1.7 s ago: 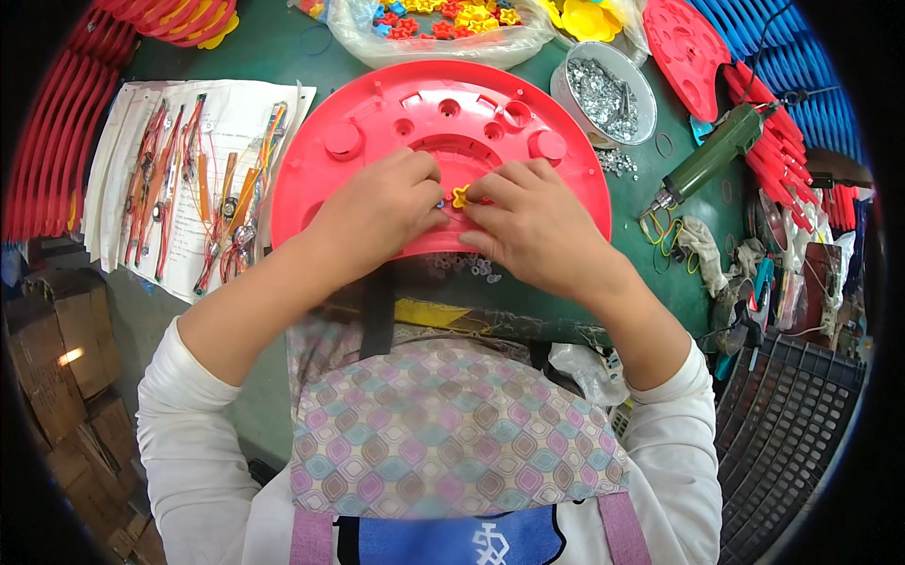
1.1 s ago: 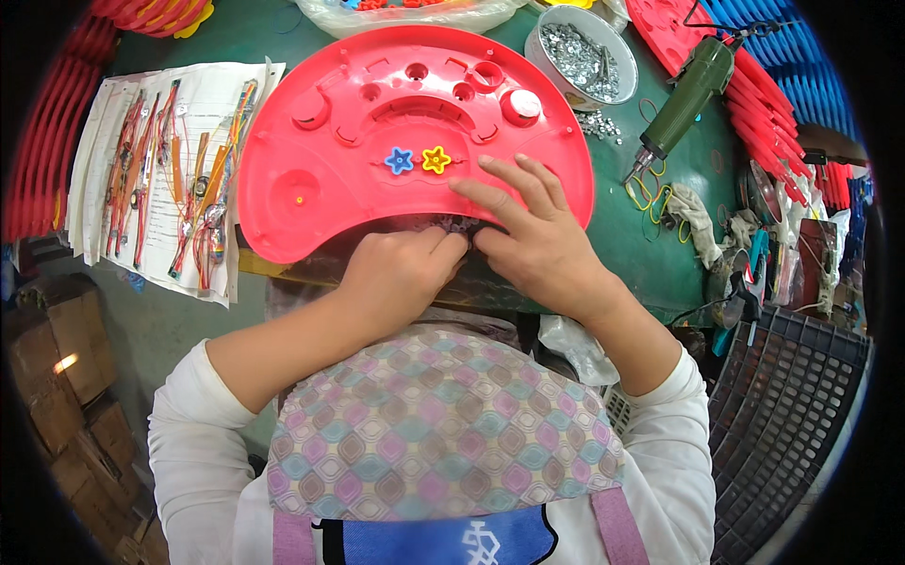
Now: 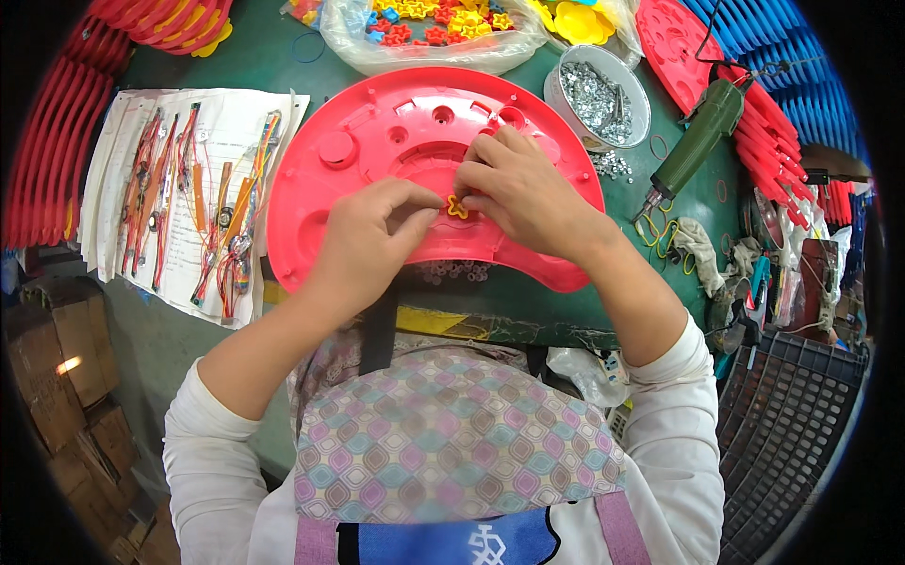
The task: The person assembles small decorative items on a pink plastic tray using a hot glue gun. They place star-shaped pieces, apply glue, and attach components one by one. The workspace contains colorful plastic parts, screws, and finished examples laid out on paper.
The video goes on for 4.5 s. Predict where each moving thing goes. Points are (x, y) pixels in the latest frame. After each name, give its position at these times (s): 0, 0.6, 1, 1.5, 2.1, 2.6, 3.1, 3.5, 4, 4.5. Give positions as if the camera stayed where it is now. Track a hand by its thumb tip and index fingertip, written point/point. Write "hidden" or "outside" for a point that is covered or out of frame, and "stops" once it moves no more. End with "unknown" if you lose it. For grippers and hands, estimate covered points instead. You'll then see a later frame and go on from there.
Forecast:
green electric screwdriver: (697, 141) (706, 157) (706, 138) (662, 302) (658, 302) (634, 286) (643, 254) (632, 247) (628, 238) (597, 208)
orange circuit board with wires and speaker: (223, 189) (223, 189) (223, 189) (223, 189) (223, 189) (223, 189) (223, 189) (223, 189) (223, 189) (199, 204)
left hand: (429, 215)/(434, 204) (416, 207)/(418, 198) (415, 199)/(412, 190) (432, 266)/(431, 251) (459, 265)/(457, 250) (436, 262)/(431, 247) (194, 219)/(189, 228) (193, 208)/(198, 223) (216, 234)/(215, 257) (209, 229)/(211, 239)
right hand: (469, 204)/(468, 192) (723, 151)/(744, 150) (724, 146)/(692, 134) (703, 392)/(624, 195) (714, 391)/(654, 192) (722, 398)/(626, 147) (733, 349)/(623, 129) (717, 326)/(607, 127) (717, 317)/(604, 120) (728, 244)/(544, 98)

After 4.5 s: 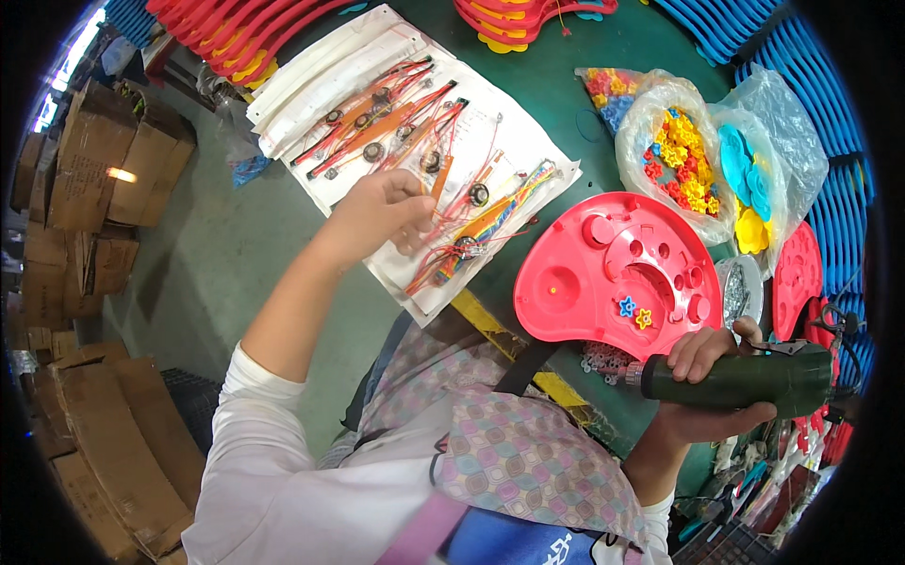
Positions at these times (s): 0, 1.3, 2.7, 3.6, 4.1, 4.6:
green electric screwdriver: (733, 381) (743, 385) (757, 396) (753, 349) (788, 426) (771, 397)
orange circuit board with wires and speaker: (441, 178) (480, 23) (646, 308) (621, 314) (625, 311) (606, 297)
left hand: (432, 204)/(422, 211) (479, 51)/(478, 69) (623, 311)/(634, 297) (608, 313)/(620, 304) (606, 308)/(618, 297) (645, 371)/(661, 358)
right hand: (775, 423)/(740, 310) (775, 423)/(745, 324) (763, 462)/(778, 333) (747, 375)/(710, 275) (790, 473)/(817, 376) (778, 406)/(779, 352)

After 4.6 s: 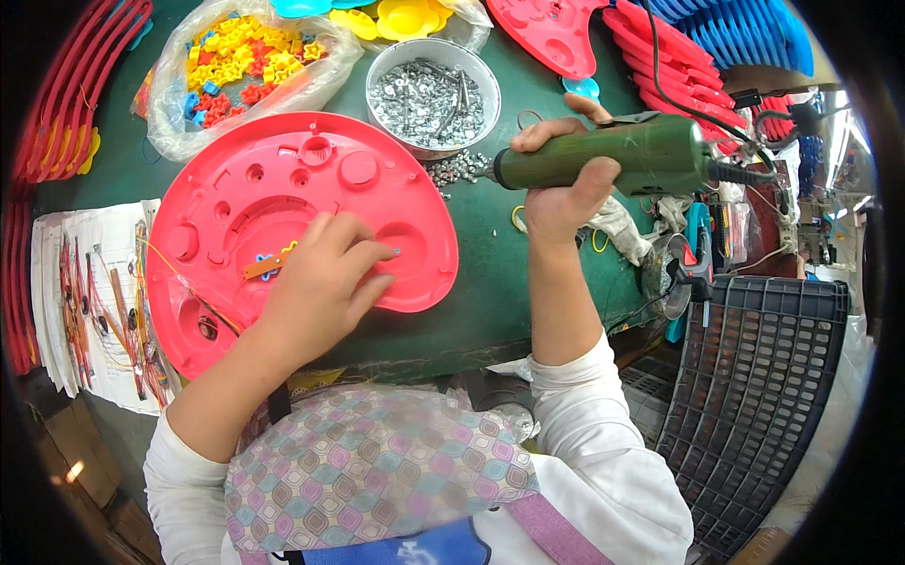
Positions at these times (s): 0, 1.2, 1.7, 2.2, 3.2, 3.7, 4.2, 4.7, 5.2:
green electric screwdriver: (601, 158) (574, 265) (561, 253) (539, 245) (444, 237) (416, 245) (491, 258) (628, 236) (626, 206)
orange circuit board with wires and speaker: (270, 263) (270, 263) (270, 263) (270, 263) (318, 246) (283, 259) (283, 259) (292, 255) (278, 262)
left hand: (380, 283)/(380, 256) (381, 253)/(371, 251) (380, 256)/(377, 243) (382, 262)/(370, 256) (319, 256)/(310, 238) (265, 249)/(255, 230) (208, 324)/(190, 310) (330, 149)/(333, 127) (313, 156)/(318, 138)
right hand: (615, 168)/(567, 94) (652, 360)/(542, 146) (602, 332)/(505, 152) (548, 338)/(443, 159) (495, 324)/(362, 124) (519, 368)/(331, 123) (654, 374)/(423, 97) (717, 305)/(612, 130) (678, 244)/(604, 134)

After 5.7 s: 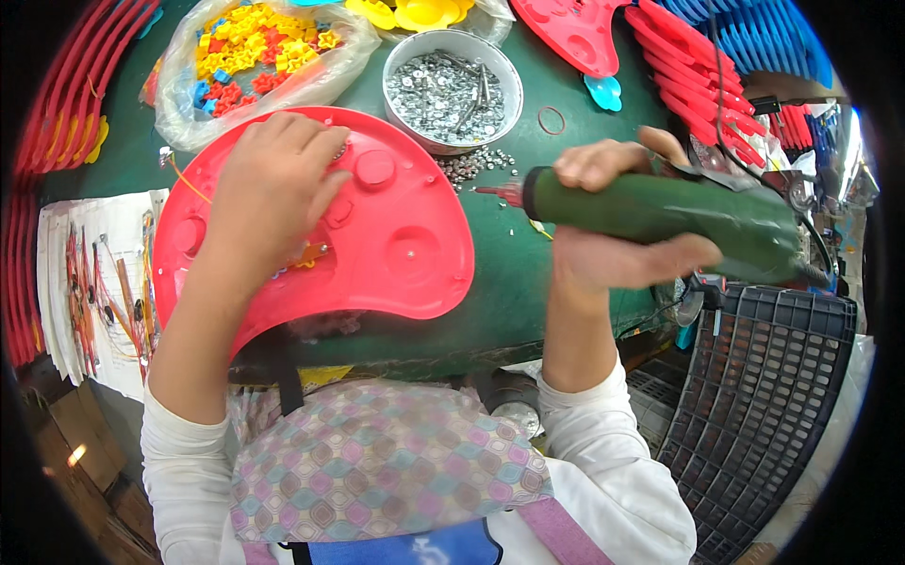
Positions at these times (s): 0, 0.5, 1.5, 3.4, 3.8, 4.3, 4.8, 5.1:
green electric screwdriver: (658, 215) (472, 245) (162, 335) (346, 359) (375, 369) (335, 364) (293, 312) (247, 263)
orange circuit board with wires and speaker: (301, 257) (275, 251) stops
left hand: (334, 170)/(335, 140) (284, 262)/(287, 242) (201, 306)/(185, 287) (262, 324)/(251, 314) (286, 318)/(276, 307) (274, 317)/(265, 301) (262, 285)/(253, 266) (261, 260)/(246, 237)
right hand: (716, 287)/(647, 120) (665, 357)/(394, 53) (143, 413)/(151, 236) (454, 452)/(273, 246) (538, 477)/(284, 248) (549, 503)/(216, 210) (519, 471)/(189, 152) (367, 418)/(197, 126)

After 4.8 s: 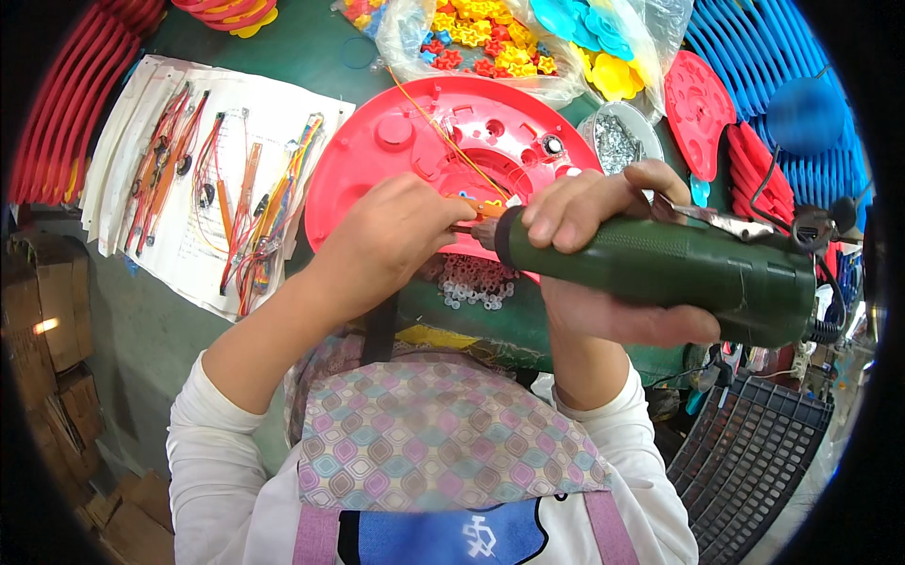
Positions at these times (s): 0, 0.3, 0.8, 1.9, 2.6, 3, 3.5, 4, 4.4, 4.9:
green electric screwdriver: (655, 266) (645, 228) (590, 168) (710, 189) (741, 219) (738, 217) (717, 210) (721, 218) (715, 219) (705, 194)
left hand: (448, 238)/(460, 219) (454, 217)/(464, 191) (436, 202)/(435, 195) (587, 163)/(581, 163) (593, 162)/(595, 152) (585, 168)/(589, 157) (539, 168)/(538, 160) (547, 177)/(546, 165) (545, 181)/(547, 160) (535, 184)/(538, 160)
right hand: (714, 376)/(646, 146) (692, 326)/(586, 106) (561, 218)/(476, 103) (729, 195)/(690, 144) (773, 268)/(744, 160) (771, 272)/(738, 155) (758, 274)/(720, 140) (757, 289)/(725, 150) (751, 283)/(712, 148) (735, 232)/(672, 131)

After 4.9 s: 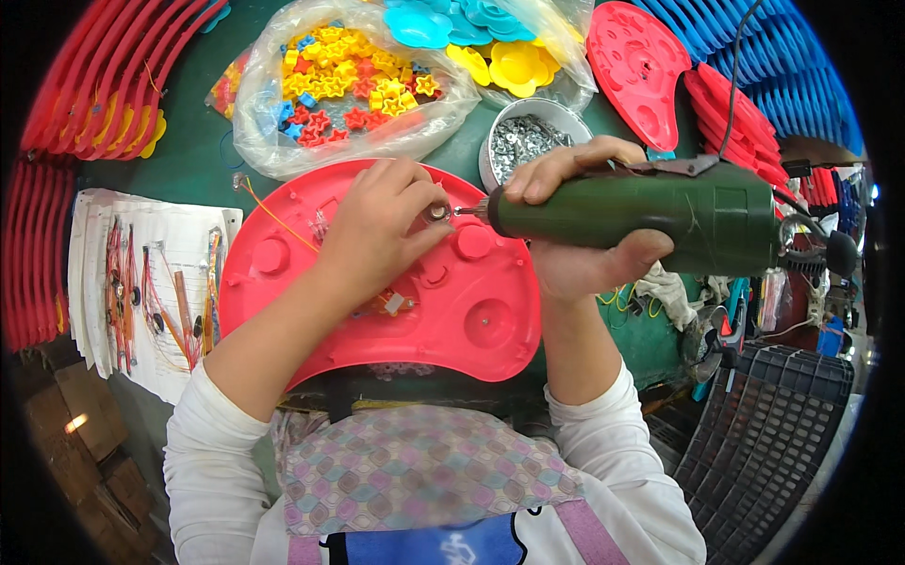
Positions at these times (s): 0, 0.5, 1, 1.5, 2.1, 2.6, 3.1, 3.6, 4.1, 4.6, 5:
green electric screwdriver: (636, 215) (701, 188) (716, 194) (718, 226) (621, 271) (569, 243) (692, 285) (686, 273) (626, 309) stops
left hand: (443, 230)/(436, 205) (444, 236)/(447, 214) (502, 191)/(507, 172) (481, 202)/(484, 180) (425, 233)/(421, 205) (422, 237)/(416, 216) (411, 233)/(406, 214) (320, 248)/(320, 236) (349, 279)/(345, 294) (341, 248)/(343, 234) (345, 251)/(336, 242)
right hand: (685, 264)/(579, 130) (738, 259)/(618, 94) (735, 247)/(656, 119) (743, 329)/(693, 141) (689, 339)/(596, 129) (671, 294)/(554, 137) (753, 330)/(678, 171) (702, 234)/(701, 228) (386, 288)/(380, 273) (371, 238)/(339, 222) (367, 248)/(349, 230)

